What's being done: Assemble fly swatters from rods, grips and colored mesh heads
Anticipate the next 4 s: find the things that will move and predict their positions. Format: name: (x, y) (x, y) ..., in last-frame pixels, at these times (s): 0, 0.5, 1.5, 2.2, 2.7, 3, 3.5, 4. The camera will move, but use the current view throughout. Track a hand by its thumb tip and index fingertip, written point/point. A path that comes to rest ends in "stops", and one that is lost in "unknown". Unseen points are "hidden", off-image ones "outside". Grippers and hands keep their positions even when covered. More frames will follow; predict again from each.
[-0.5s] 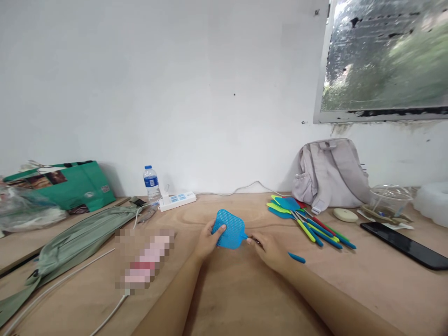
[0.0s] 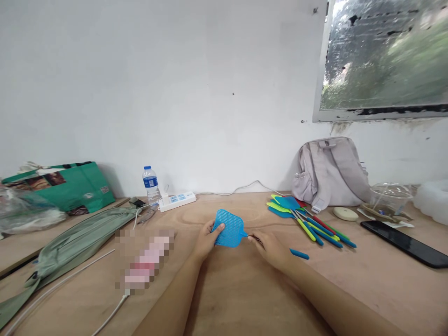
blue mesh swatter head: (229, 229) (229, 231) (207, 225) (201, 214) stops
metal rod with blue grip: (277, 246) (277, 251) (283, 247) (280, 248) (279, 249) (280, 248) (278, 240) (268, 244)
left hand: (226, 224)/(226, 223) (227, 226)/(224, 229) (203, 226)/(200, 219) (213, 224)/(210, 219) (206, 220)/(201, 216) (204, 221)/(203, 211) (242, 248)/(248, 231) (255, 253)/(262, 248)
right hand: (250, 239)/(246, 239) (250, 241)/(250, 248) (258, 241)/(259, 247) (254, 246)/(256, 251) (254, 246)/(255, 250) (253, 244)/(258, 249) (276, 234)/(279, 249) (286, 227)/(283, 242)

